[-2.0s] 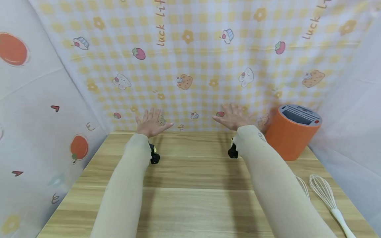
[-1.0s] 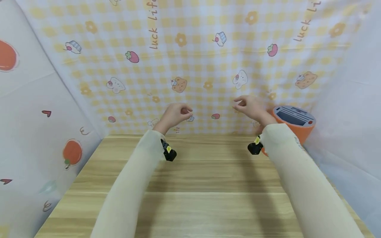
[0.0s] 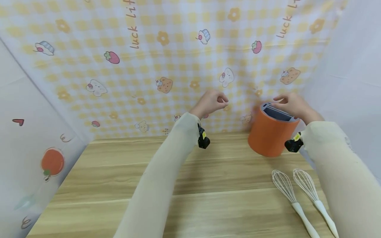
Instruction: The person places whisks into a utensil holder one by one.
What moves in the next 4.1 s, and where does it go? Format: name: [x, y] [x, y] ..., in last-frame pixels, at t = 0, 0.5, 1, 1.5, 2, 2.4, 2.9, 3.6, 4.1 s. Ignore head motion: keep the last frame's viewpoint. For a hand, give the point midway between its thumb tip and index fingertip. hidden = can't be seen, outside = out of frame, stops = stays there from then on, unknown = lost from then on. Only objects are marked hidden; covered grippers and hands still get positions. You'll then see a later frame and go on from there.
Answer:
left hand: [227, 103] [241, 101] [256, 102] [262, 108] [265, 108] [264, 109] [263, 111] [261, 113] [256, 114]
right hand: [271, 102] [283, 106] [300, 110] [309, 116] [306, 121] [300, 121] [296, 121] [292, 121] [288, 120]

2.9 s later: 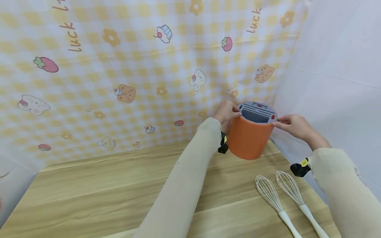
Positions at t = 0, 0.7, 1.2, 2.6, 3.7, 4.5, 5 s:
orange utensil holder: [252, 131] [248, 132] [243, 134] [225, 141] [209, 149] [194, 158] [182, 166]
left hand: [240, 113] [237, 116] [233, 117] [215, 124] [199, 132] [184, 142] [171, 151]
right hand: [274, 122] [270, 122] [266, 122] [249, 126] [234, 132] [221, 140] [211, 146]

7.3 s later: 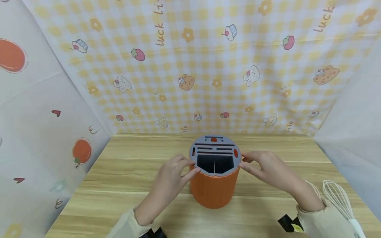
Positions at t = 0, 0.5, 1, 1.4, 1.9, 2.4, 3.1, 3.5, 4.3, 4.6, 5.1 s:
left hand: [196, 170] [194, 174] [191, 178] stops
right hand: [237, 162] [236, 166] [234, 167] [244, 167] [276, 173] [296, 183] [319, 201] [327, 209] [331, 226] [331, 230] [331, 234]

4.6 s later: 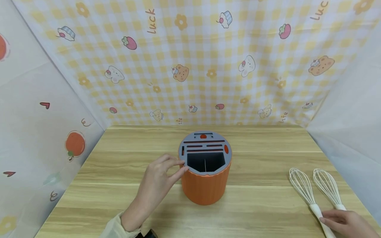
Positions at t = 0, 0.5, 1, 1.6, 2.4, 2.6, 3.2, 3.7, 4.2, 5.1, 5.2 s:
white whisk: [313, 204] [313, 204] [313, 204] [314, 204] [308, 191] [306, 186] [294, 174] [284, 165] [273, 157] [254, 145] [252, 144]
right hand: [320, 218] [320, 221] [320, 222] [321, 222] [314, 207] [312, 201] [299, 188] [288, 179] [277, 170] [257, 158] [255, 157]

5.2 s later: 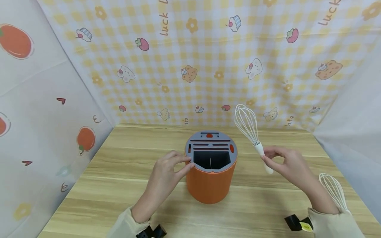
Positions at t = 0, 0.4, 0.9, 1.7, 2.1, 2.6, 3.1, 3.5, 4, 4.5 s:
white whisk: [258, 143] [251, 138] [243, 134] [223, 125] [215, 127] [206, 130] [202, 133] [198, 140] [191, 147] [189, 150]
right hand: [260, 156] [254, 151] [246, 146] [228, 137] [220, 139] [212, 141] [207, 145] [202, 150] [199, 157] [198, 161]

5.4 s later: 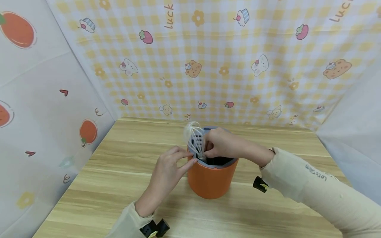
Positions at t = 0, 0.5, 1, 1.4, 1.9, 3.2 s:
white whisk: [199, 152] [212, 154] stops
right hand: [202, 156] [207, 155] [216, 149] [220, 148] [231, 145] [280, 145]

